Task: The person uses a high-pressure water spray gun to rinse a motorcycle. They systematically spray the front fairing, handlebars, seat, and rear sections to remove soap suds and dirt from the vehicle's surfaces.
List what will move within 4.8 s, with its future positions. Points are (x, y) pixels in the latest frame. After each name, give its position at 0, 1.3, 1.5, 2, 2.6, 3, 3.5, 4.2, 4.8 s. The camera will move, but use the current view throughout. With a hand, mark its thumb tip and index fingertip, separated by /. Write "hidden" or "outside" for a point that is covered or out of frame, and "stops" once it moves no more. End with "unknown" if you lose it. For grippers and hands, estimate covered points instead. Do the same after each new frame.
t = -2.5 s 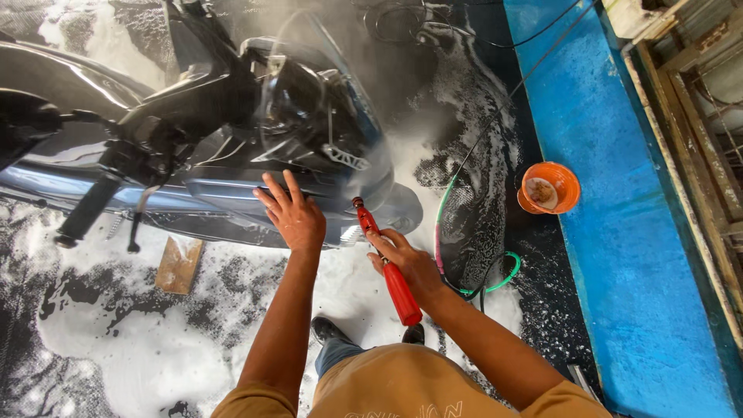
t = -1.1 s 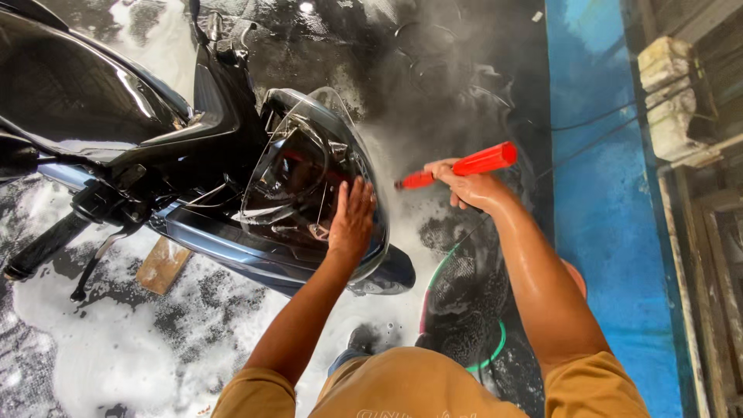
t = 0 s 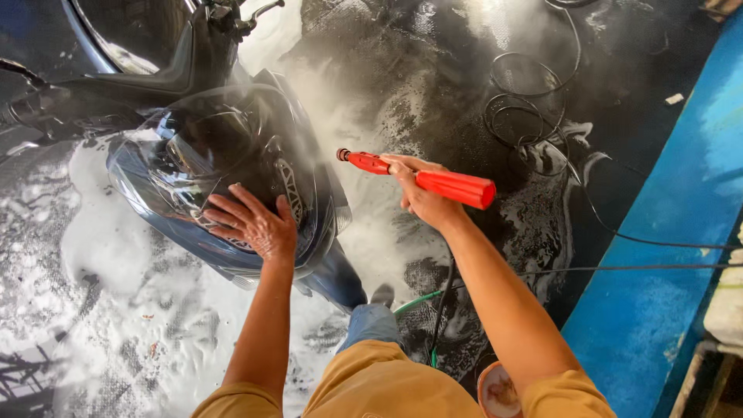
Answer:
red pressure spray gun: (416, 176) outside (337, 5) (330, 20) (253, 60) (274, 29) (291, 14) (271, 18) (242, 59)
black pressure hose: (446, 290) (395, 67) (401, 64) (393, 51) (338, 42) (331, 31) (356, 20) (346, 23) (337, 56)
left hand: (279, 192)/(226, 183) (245, 84)/(227, 96) (215, 124)/(222, 106) (222, 134)/(209, 85) (234, 157)/(228, 116) (234, 151)/(228, 112) (240, 140)/(240, 115) (228, 146)/(208, 163) (294, 136)/(271, 138)
right hand: (392, 170)/(379, 163) outside (322, 0)/(307, 6) (314, 16)/(302, 31) (243, 67)/(225, 72) (262, 41)/(248, 49) (279, 22)/(267, 31) (261, 19)/(254, 45) (233, 55)/(236, 86)

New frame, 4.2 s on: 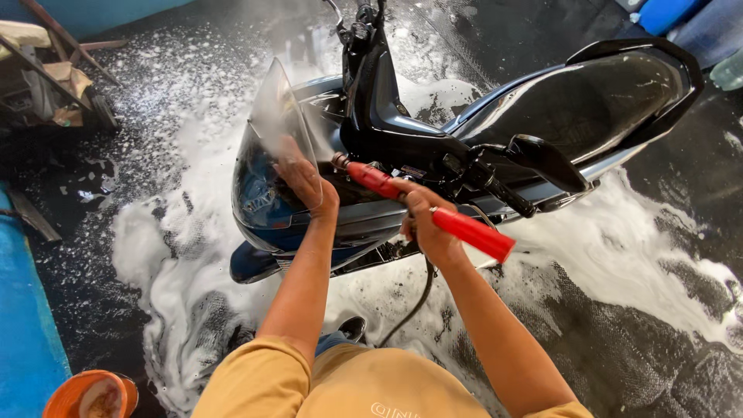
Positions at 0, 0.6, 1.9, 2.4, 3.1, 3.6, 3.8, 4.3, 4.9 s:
red pressure spray gun: (423, 208) (403, 178) (382, 310) (271, 315) (339, 334) (377, 315) (425, 318) (489, 360) (736, 377)
black pressure hose: (418, 302) (410, 290) (376, 401) (301, 405) outside (320, 401) (330, 388) outside outside
left hand: (313, 152)/(289, 131) (341, 225)/(336, 200) (304, 242)/(289, 222) (247, 250)/(248, 239) (290, 258)/(304, 235) (311, 255)/(315, 226) (341, 249)/(345, 217) (418, 235)/(422, 205) (500, 186)/(505, 181)
right hand: (410, 193)/(392, 185) (400, 168)/(377, 170) (371, 300)/(366, 281) (257, 310)/(256, 291) (324, 326)/(328, 315) (371, 300)/(383, 281) (421, 296)/(430, 273) (484, 338)/(481, 315) (725, 340)/(696, 307)

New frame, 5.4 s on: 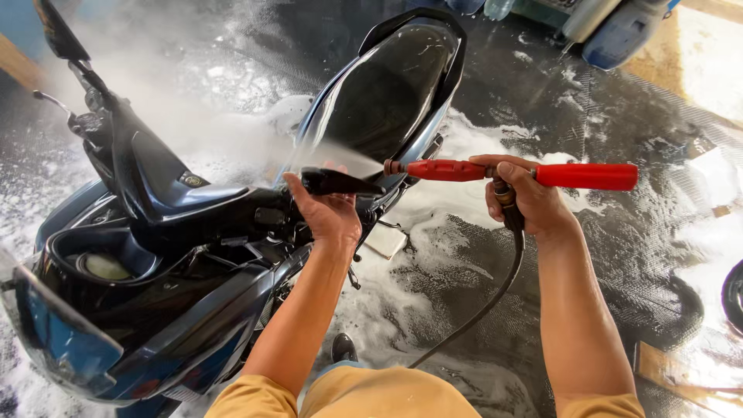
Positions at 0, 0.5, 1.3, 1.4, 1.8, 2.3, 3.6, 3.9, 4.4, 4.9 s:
red pressure spray gun: (511, 173) (467, 145) (481, 151) (482, 154) (454, 167) (435, 175) (366, 307) (292, 359) (285, 375) (384, 321)
black pressure hose: (490, 304) (477, 238) (507, 203) (509, 201) (503, 208) (478, 226) (438, 351) (396, 414) (328, 415) (398, 375)
left hand: (284, 179)/(324, 161) (288, 192)/(312, 184) (314, 205)/(291, 225) (318, 212)/(292, 230) (303, 228)/(314, 218) (315, 214)/(302, 207) (286, 302)/(284, 288) (286, 357)/(288, 332) (342, 404)/(327, 393) (413, 386)/(404, 372)
right hand: (501, 162)/(474, 161) (468, 140)/(444, 145) (466, 157)/(454, 150) (468, 160)/(457, 152) (442, 173)/(427, 169) (424, 179)/(410, 177) (352, 315)/(336, 300) (272, 367)/(252, 347) (264, 385)/(246, 372) (369, 319)/(356, 311)

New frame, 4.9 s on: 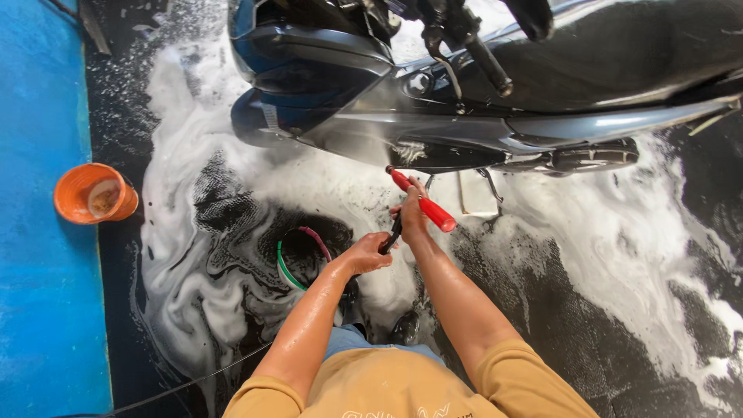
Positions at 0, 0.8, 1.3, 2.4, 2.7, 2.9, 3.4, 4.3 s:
red pressure spray gun: (420, 200) (507, 203) (436, 165) (396, 140) (427, 129) (426, 126) (432, 133) (430, 75)
black pressure hose: (389, 242) (396, 214) (349, 209) (356, 215) (366, 203) (363, 204) (372, 214) (394, 189)
left hand: (390, 259)/(394, 248) (342, 216)/(341, 212) (294, 223)/(293, 217) (307, 207)/(307, 202) (317, 200)/(318, 195) (315, 201)/(317, 195) (326, 209)/(327, 204) (350, 206)/(349, 200)
right hand: (412, 183)/(409, 173) (510, 184)/(499, 180) (433, 143)/(430, 145) (381, 126)/(381, 119) (414, 111)/(416, 103) (410, 113)/(411, 100) (414, 118)/(414, 106) (408, 66)/(419, 42)

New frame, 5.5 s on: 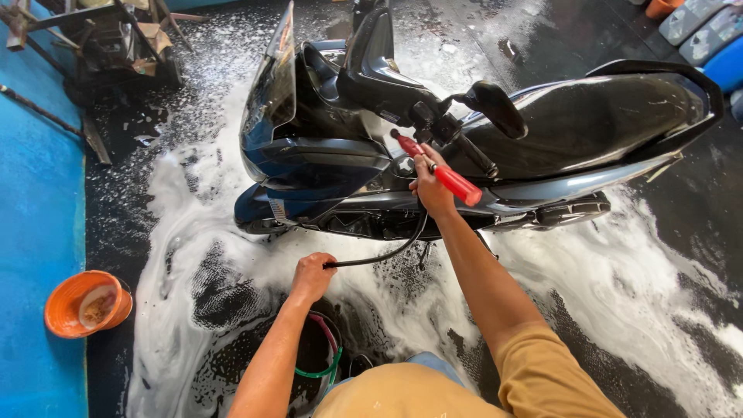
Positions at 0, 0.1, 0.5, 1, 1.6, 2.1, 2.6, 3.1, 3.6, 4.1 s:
red pressure spray gun: (435, 168) (443, 178) (457, 210) (533, 248) (538, 248) (523, 244) (490, 238) (510, 229) (528, 220) (545, 231)
black pressure hose: (383, 257) (384, 259) (401, 288) (445, 299) (489, 329) (490, 276) (431, 313) (428, 291) (431, 275) (446, 286)
left hand: (336, 268)/(336, 262) (334, 269)/(335, 262) (351, 286)/(351, 279) (390, 286)/(391, 282) (556, 300)/(571, 252) (618, 296)/(584, 288) (540, 292)/(522, 283) (526, 247)/(545, 240) (521, 230)/(549, 222) (541, 238)/(576, 231)
right hand: (416, 154)/(421, 142) (427, 160)/(434, 148) (442, 198)/(447, 188) (521, 230)/(527, 226) (532, 234)/(544, 223) (511, 244)/(523, 234) (487, 235)/(500, 228) (515, 212)/(522, 212) (540, 198)/(549, 200) (556, 210)/(563, 213)

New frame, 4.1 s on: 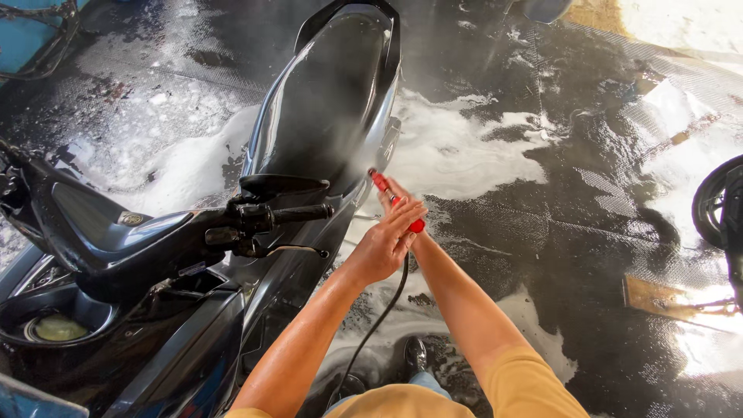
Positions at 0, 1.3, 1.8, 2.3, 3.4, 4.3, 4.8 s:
red pressure spray gun: (396, 201) (394, 212) (407, 182) (415, 167) (366, 229) (451, 226) (401, 276)
black pressure hose: (385, 311) (390, 320) (360, 327) (390, 267) (377, 284) (427, 291) (379, 356)
left hand: (412, 237)/(425, 211) (408, 244)/(420, 220) (409, 263)/(402, 215) (403, 269)/(388, 225) (389, 304)/(384, 301) (404, 324)/(399, 326) (350, 401)/(349, 398)
right hand: (388, 183)/(391, 176) (383, 195)/(386, 186) (393, 170)/(406, 152) (397, 153)/(407, 137) (346, 223)/(341, 220) (437, 214)/(432, 217) (384, 266)/(379, 267)

